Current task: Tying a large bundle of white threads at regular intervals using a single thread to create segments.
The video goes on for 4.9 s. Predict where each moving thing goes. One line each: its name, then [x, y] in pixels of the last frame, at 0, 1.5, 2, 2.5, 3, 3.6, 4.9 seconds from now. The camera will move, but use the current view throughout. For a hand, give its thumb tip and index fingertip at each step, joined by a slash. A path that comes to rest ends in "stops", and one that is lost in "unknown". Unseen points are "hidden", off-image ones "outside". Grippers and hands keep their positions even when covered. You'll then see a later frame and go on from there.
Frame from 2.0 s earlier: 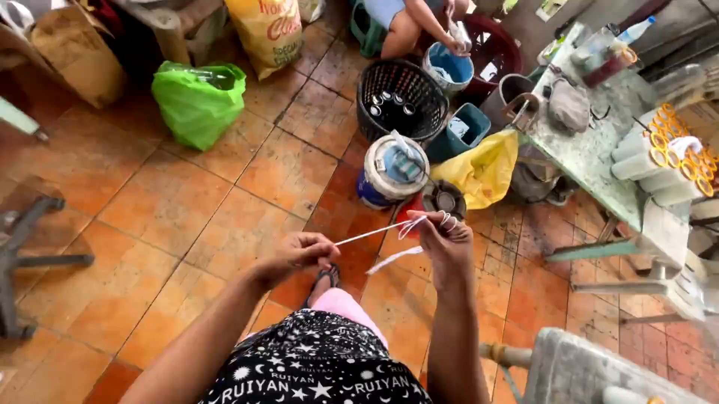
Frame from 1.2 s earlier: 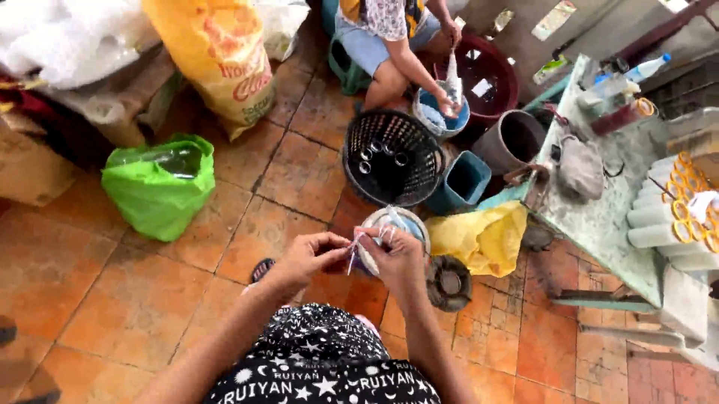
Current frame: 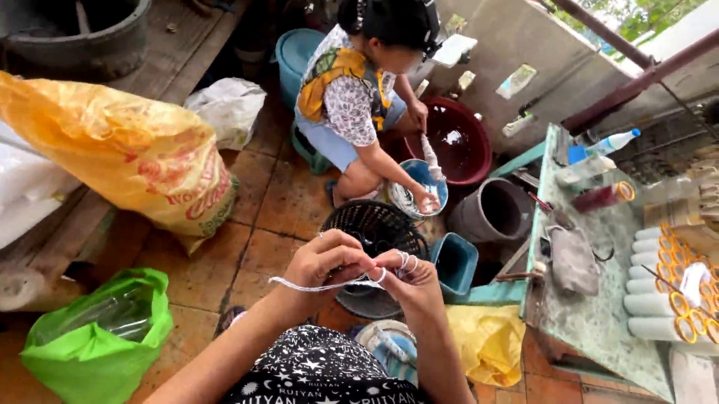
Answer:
small bunch of white thread strands: [380, 272] [327, 55] [348, 63] [358, 58] [336, 19] [328, 9] outside
left hand: [365, 266]/[371, 264] [308, 48]/[303, 48] [330, 46]/[335, 44] [343, 29]/[349, 21] outside outside outside
right hand: [373, 271]/[372, 269] [314, 61]/[314, 64] [346, 78]/[346, 79] [361, 82]/[360, 86] [339, 40]/[332, 44] [330, 28]/[320, 32] outside

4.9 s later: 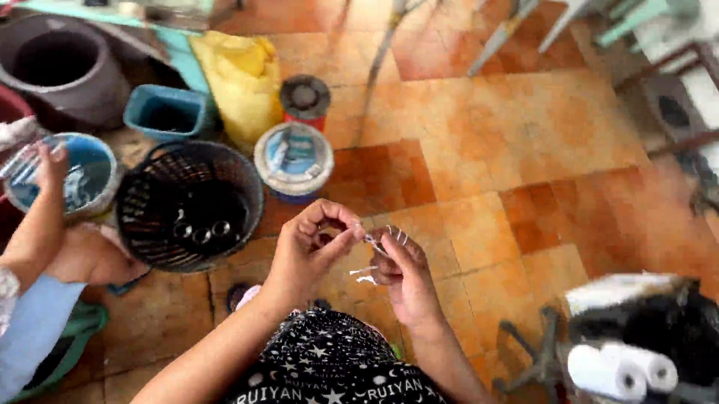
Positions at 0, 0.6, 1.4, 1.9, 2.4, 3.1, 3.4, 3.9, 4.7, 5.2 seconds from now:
small bunch of white thread strands: [376, 247] [472, 145] [615, 60] [699, 22] outside outside outside outside outside outside
left hand: [361, 230]/[353, 222] [471, 118]/[465, 112] [624, 24]/[620, 24] outside outside outside outside outside outside outside
right hand: [381, 239]/[370, 237] [478, 149]/[462, 147] [604, 71]/[594, 71] [698, 12]/[692, 15] outside outside outside outside outside outside

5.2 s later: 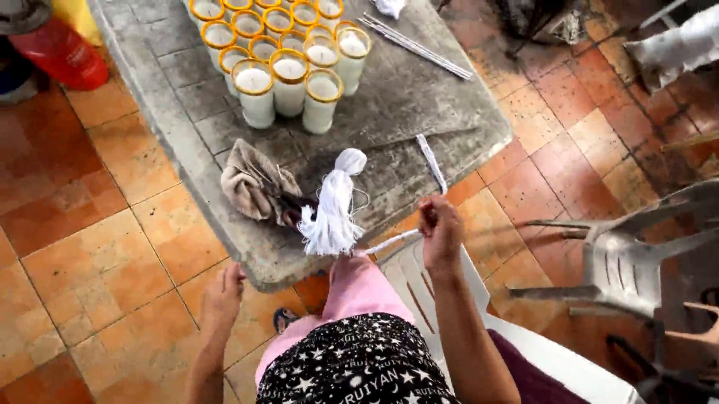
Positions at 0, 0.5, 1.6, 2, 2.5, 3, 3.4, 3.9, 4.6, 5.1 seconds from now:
small bunch of white thread strands: [404, 236] [387, 177] [413, 147] [423, 136] [404, 160] [401, 165] [409, 162] [407, 160] [408, 159] [399, 149]
left hand: [238, 261]/[249, 275] [350, 168]/[348, 168] [351, 163]/[348, 155] [391, 165]/[391, 158] [391, 170]/[391, 167] [396, 169]/[398, 170] [397, 164]/[400, 167] [404, 167]/[405, 173] [389, 174]/[391, 175] [391, 175]/[394, 174]
right hand: [432, 195]/[421, 208] [370, 160]/[370, 157] unknown

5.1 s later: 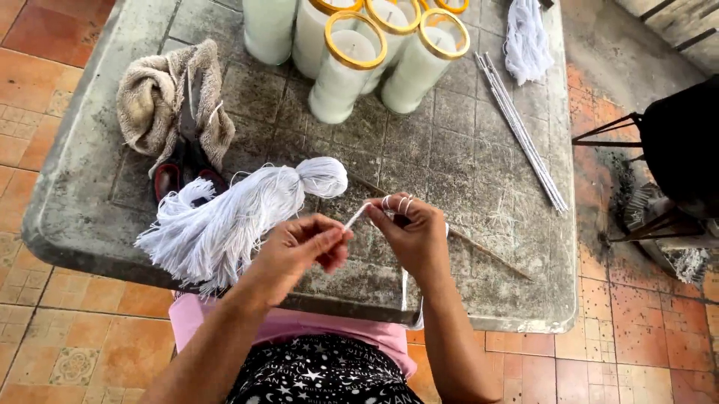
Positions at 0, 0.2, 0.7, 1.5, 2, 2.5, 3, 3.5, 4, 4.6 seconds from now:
small bunch of white thread strands: [380, 208] [386, 217] [375, 219] [376, 226] [381, 217] [383, 216] [376, 220] [378, 219] [369, 223] [368, 224]
left hand: [336, 236]/[344, 238] [360, 248]/[369, 248] [342, 217]/[345, 225] [359, 223]/[361, 215] [374, 240]/[370, 243] [371, 215]/[367, 216] [363, 210]/[362, 214] [371, 211]/[376, 210] [348, 209]/[346, 208] [342, 203]/[341, 197]
right hand: [363, 210]/[364, 209] [366, 199]/[363, 198] [354, 225]/[358, 204] [367, 225]/[374, 220] [377, 209]/[382, 210] [377, 212]/[381, 215] [371, 218]/[374, 219] [384, 208]/[379, 215] [375, 209]/[367, 219] [370, 218]/[367, 216]

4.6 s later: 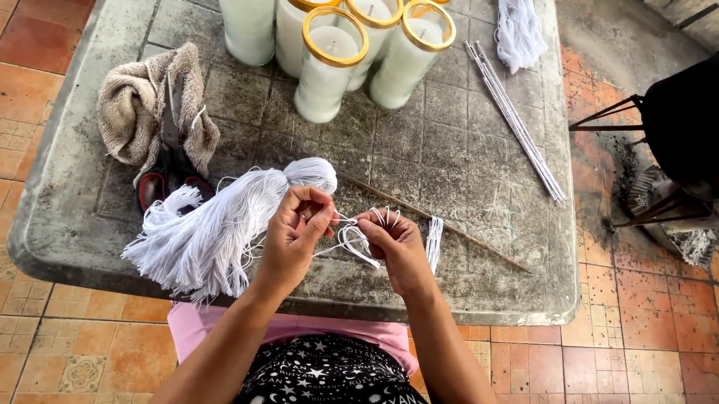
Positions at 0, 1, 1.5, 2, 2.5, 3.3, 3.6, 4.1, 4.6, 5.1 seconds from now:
small bunch of white thread strands: [357, 230] [359, 222] [376, 233] [335, 196] [365, 259] [431, 233] [382, 229] [372, 229] [374, 224] [411, 210]
left hand: [329, 210]/[328, 203] [350, 222]/[360, 212] [323, 277]/[322, 299] [299, 200]/[306, 192] [292, 193]/[302, 181] [307, 231]/[319, 227] [295, 232]/[299, 228] [289, 228]/[293, 226] [336, 225]/[339, 202] [322, 223]/[333, 233]
right hand: [360, 223]/[357, 221] [381, 222]/[341, 213] [421, 176]/[396, 180] [318, 196]/[318, 188] [376, 281]/[368, 283] [455, 208]/[458, 205] [346, 242]/[349, 224] [319, 231]/[323, 231] [330, 236]/[345, 234] [415, 185]/[418, 193]

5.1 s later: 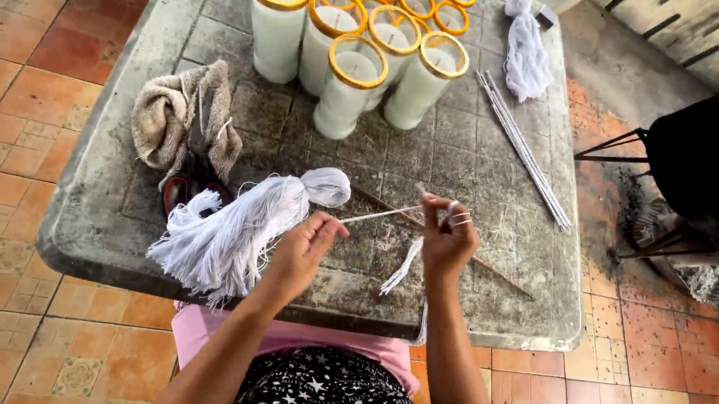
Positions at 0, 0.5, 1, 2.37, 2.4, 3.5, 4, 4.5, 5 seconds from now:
small bunch of white thread strands: [421, 224] [386, 230] [384, 221] [380, 224] [381, 224] [369, 210] [378, 246] [377, 236] [390, 231]
left hand: [335, 231]/[345, 242] [355, 232]/[355, 236] [312, 227]/[306, 194] [324, 212]/[326, 213] [322, 211]/[328, 211] [329, 230]/[326, 209] [361, 245]/[351, 226] [355, 227]/[350, 208] [377, 226]/[376, 229]
right hand: [425, 201]/[428, 209] [358, 238]/[362, 232] [369, 223]/[372, 220] [374, 227]/[376, 224] [374, 228]/[376, 225] [348, 215]/[348, 206] [368, 249]/[373, 245] [370, 232]/[377, 230] [380, 227]/[384, 224]

